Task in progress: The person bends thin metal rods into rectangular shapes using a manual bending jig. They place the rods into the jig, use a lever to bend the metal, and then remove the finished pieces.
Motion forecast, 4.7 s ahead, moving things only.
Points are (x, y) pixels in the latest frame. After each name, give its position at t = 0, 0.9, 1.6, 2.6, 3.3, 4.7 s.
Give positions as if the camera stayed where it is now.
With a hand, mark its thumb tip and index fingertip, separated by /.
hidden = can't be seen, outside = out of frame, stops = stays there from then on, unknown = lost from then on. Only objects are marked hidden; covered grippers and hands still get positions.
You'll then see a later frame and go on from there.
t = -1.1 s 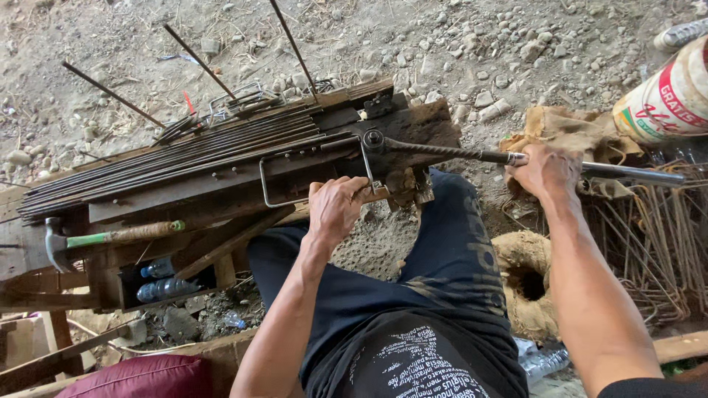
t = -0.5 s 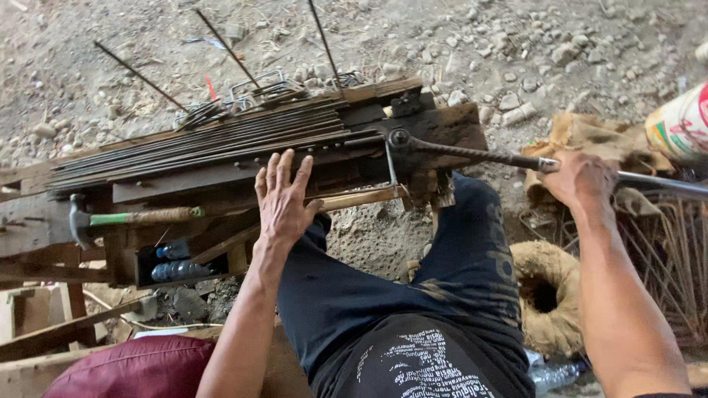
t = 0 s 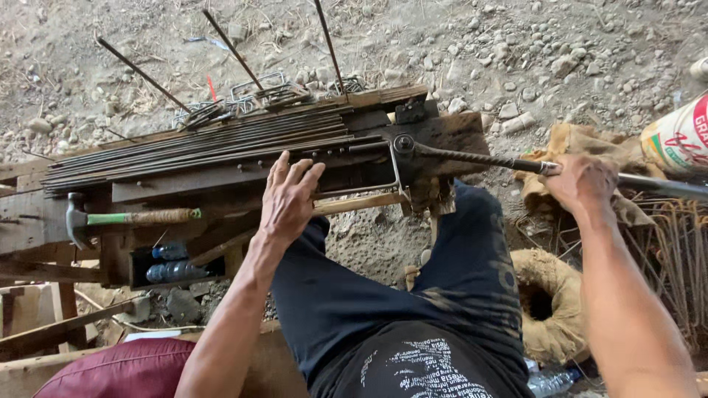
bent rectangular metal rod: (348, 172) (334, 185) (365, 191) (371, 194) (375, 186) (369, 181)
long metal bending lever: (553, 169) (552, 161) (548, 153) (495, 72) (493, 66) (551, 186)
left hand: (306, 187)/(321, 166) (376, 241)/(380, 205) (401, 234)/(387, 195) (408, 237)/(398, 198) (413, 218)/(384, 187) (403, 200)/(346, 165)
right hand: (542, 178)/(555, 162) (543, 171)/(552, 151) (533, 152)/(555, 163) (503, 64)/(508, 77) (493, 76)/(491, 67) (528, 194)/(557, 206)

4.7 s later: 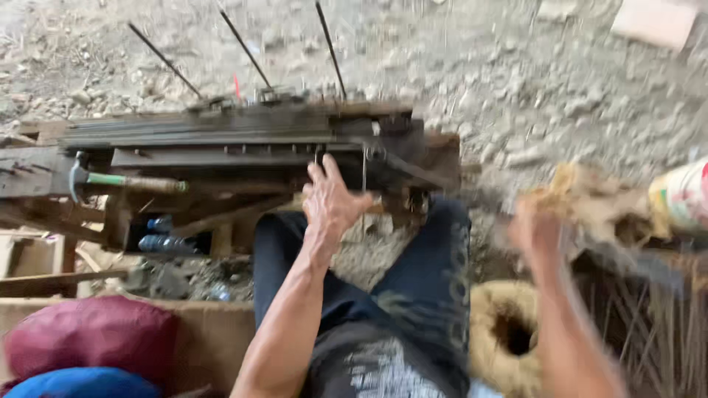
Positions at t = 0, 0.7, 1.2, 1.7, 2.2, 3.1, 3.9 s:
bent rectangular metal rod: (341, 182) (341, 191) (339, 186) (304, 149) (315, 206) (320, 226) (322, 242)
long metal bending lever: (518, 216) (511, 238) (462, 291) (512, 238) (497, 234) (471, 142) (471, 142)
left hand: (369, 205)/(323, 165) (374, 196)/(328, 168) (371, 183)/(331, 150) (291, 137)/(338, 118) (271, 207)/(347, 179) (334, 267)/(300, 195) (287, 255)/(294, 239)
right hand: (493, 220)/(522, 237) (487, 241)/(516, 252) (443, 296)/(467, 305) (489, 242)/(514, 233) (440, 218)/(457, 192) (354, 206)/(350, 185) (359, 215)/(359, 212)

